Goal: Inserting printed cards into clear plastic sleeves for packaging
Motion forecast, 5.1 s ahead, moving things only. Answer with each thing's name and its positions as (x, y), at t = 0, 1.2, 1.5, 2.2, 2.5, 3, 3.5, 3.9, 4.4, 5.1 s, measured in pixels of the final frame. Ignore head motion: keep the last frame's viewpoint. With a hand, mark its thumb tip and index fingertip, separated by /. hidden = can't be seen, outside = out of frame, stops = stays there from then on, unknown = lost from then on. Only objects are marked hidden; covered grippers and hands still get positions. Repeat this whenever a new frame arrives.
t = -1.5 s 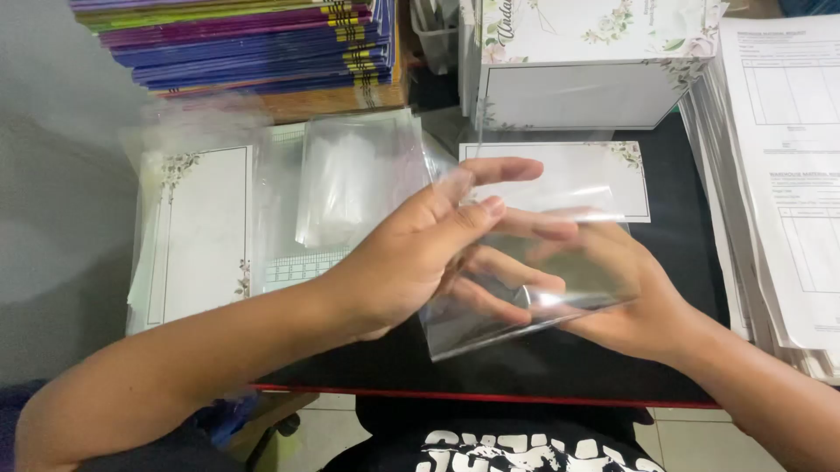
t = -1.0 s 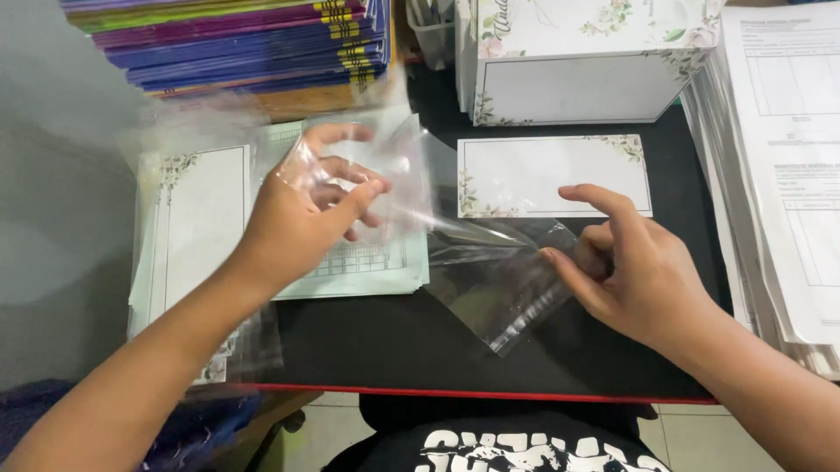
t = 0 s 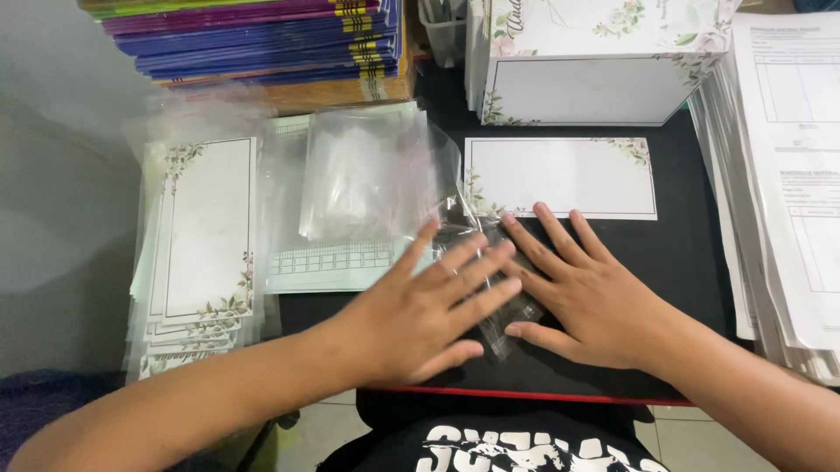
clear plastic sleeve: (453, 249) (460, 245) (459, 259) (428, 285) stops
white floral invitation card: (559, 178) (559, 178) (559, 178) (559, 178) (559, 178) (562, 176) (563, 178) (561, 175) (570, 165) (562, 174)
left hand: (483, 357)/(515, 282) (467, 273)/(496, 275) (475, 298)/(515, 309) (490, 388)/(517, 321) (501, 296)/(525, 265) (503, 221)/(504, 190) (493, 213)/(496, 195) (491, 211)/(509, 189) (509, 160)/(534, 177) (497, 186)/(483, 133)
right hand: (507, 333)/(488, 247) (553, 260)/(541, 247) (534, 286)/(506, 273) (548, 272)/(536, 210) (543, 277)/(537, 213) (543, 276)/(537, 210) (543, 276)/(538, 212) (541, 278)/(550, 218) (549, 268)/(579, 196) (543, 276)/(575, 236)

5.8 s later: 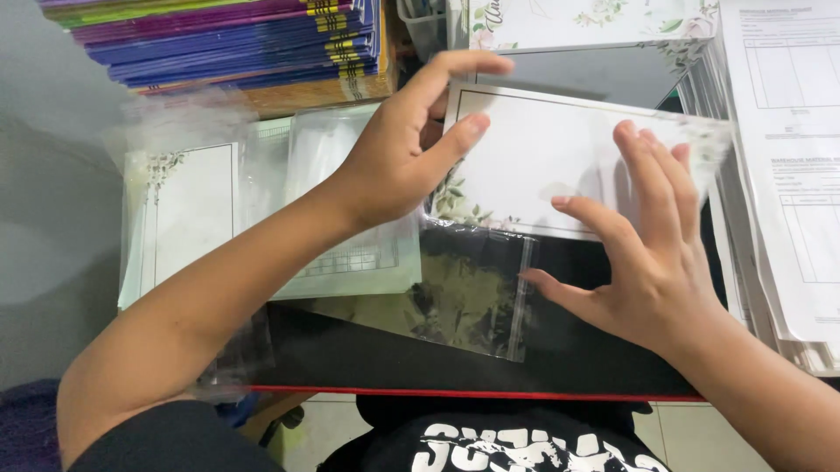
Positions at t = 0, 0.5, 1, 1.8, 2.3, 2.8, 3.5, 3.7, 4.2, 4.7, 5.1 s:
clear plastic sleeve: (417, 291) (417, 291) (417, 253) (407, 204) (404, 199) (410, 202) (411, 199) (412, 197) (409, 200) (409, 183) (420, 193)
white floral invitation card: (575, 164) (578, 241) (593, 248) (577, 260) (556, 251) (565, 267) (567, 266) (570, 266) (583, 275) (582, 255) (572, 238)
left hand: (483, 120)/(506, 73) (466, 263)/(451, 165) (450, 252)/(447, 240) (443, 245)/(448, 210) (437, 240)/(431, 206) (441, 246)/(440, 211) (422, 233)/(429, 213) (406, 223)/(429, 200) (441, 242)/(439, 233) (448, 239)/(458, 226) (463, 264)/(466, 213)
right hand: (526, 264)/(560, 203) (534, 293)/(556, 182) (540, 296)/(545, 208) (527, 311)/(531, 221) (513, 308)/(515, 225) (516, 314)/(519, 240) (516, 312)/(522, 240) (521, 311)/(526, 241) (528, 323)/(538, 254) (531, 296)/(551, 234) (518, 286)/(543, 218)

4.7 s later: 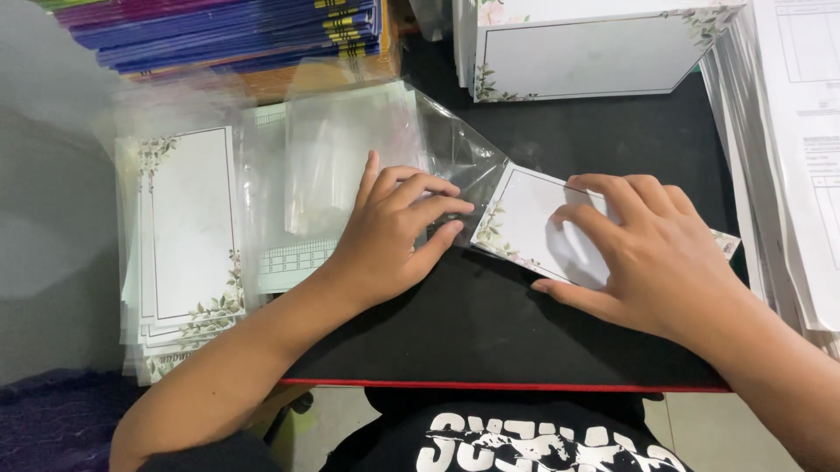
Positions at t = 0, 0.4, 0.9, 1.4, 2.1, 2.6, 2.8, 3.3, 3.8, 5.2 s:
clear plastic sleeve: (417, 168) (429, 178) (424, 193) (385, 186) (392, 200) (404, 208) (405, 211) (404, 207) (418, 207) (433, 238)
white floral invitation card: (600, 243) (590, 225) (565, 239) (554, 162) (473, 196) (414, 210) (419, 213) (419, 208) (404, 201) (416, 219)
left hand: (459, 227)/(469, 213) (475, 253)/(478, 200) (466, 221)/(483, 214) (423, 190)/(442, 170) (444, 208)/(467, 198) (463, 222)/(482, 211) (461, 231)/(488, 214) (455, 233)/(484, 208) (471, 234)/(496, 219) (483, 293)/(516, 294)
right hand: (545, 286)/(567, 221) (532, 276)/(559, 204) (527, 299)/(539, 226) (637, 227)/(673, 119) (555, 287)/(580, 155) (535, 300)/(532, 206) (524, 321)/(512, 214) (528, 310)/(524, 215) (521, 334)/(506, 227) (560, 273)/(539, 239)

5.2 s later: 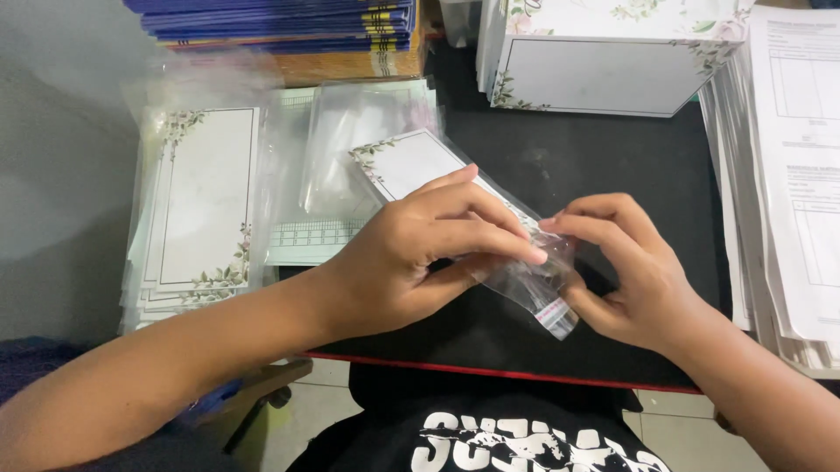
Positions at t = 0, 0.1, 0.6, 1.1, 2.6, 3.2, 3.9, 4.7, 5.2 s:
clear plastic sleeve: (453, 216) (482, 237) (516, 238) (536, 150) (204, 205) stops
white floral invitation card: (440, 197) (455, 204) (506, 202) (538, 116) (208, 192) (204, 201) stops
left hand: (501, 263)/(535, 261) (502, 270)/(539, 251) (421, 401)/(473, 234) (471, 181)/(457, 201) (136, 217)/(129, 193) (224, 254)/(185, 193) (240, 210)/(213, 152) (274, 214)/(277, 130) (439, 301)/(434, 300)
right hand: (565, 263)/(549, 227) (556, 260)/(550, 221) (582, 244)/(559, 235) (592, 248)/(595, 216) (531, 268)/(518, 234) (526, 264)/(516, 231) (519, 259)/(511, 234) (522, 265)/(507, 240) (511, 277)/(504, 255)

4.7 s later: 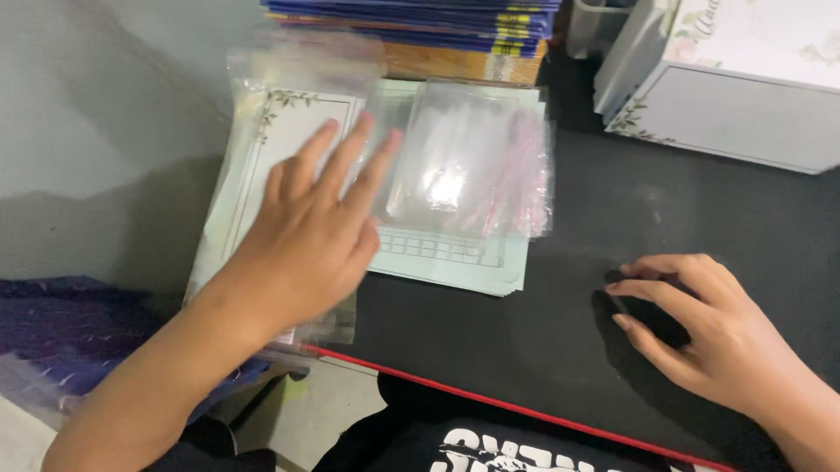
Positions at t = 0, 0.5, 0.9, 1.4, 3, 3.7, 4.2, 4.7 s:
left hand: (372, 223)/(395, 136) (524, 340)/(521, 339) (618, 364)/(597, 328) (617, 363)/(598, 322) (625, 358)/(608, 320) (625, 358)/(610, 323) (640, 383)/(631, 388) (662, 432)/(628, 430)
right hand: (625, 320)/(611, 288) (612, 331)/(609, 306) (617, 339)/(619, 312) (613, 336)/(619, 311) unknown

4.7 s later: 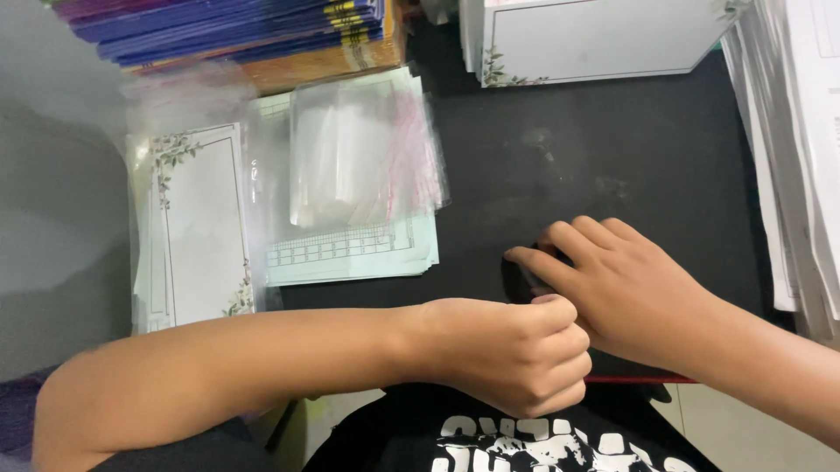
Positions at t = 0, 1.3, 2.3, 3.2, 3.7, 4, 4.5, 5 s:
white floral invitation card: hidden hidden (560, 211) (559, 214) (561, 214) (558, 216) (560, 218) (536, 237)
right hand: (555, 288)/(518, 258) (493, 299)/(466, 242) (539, 256)/(523, 245) (527, 261)/(515, 251) (528, 262)/(515, 250) (528, 265)/(516, 249) (532, 272)/(545, 262) (450, 175)/(394, 163)

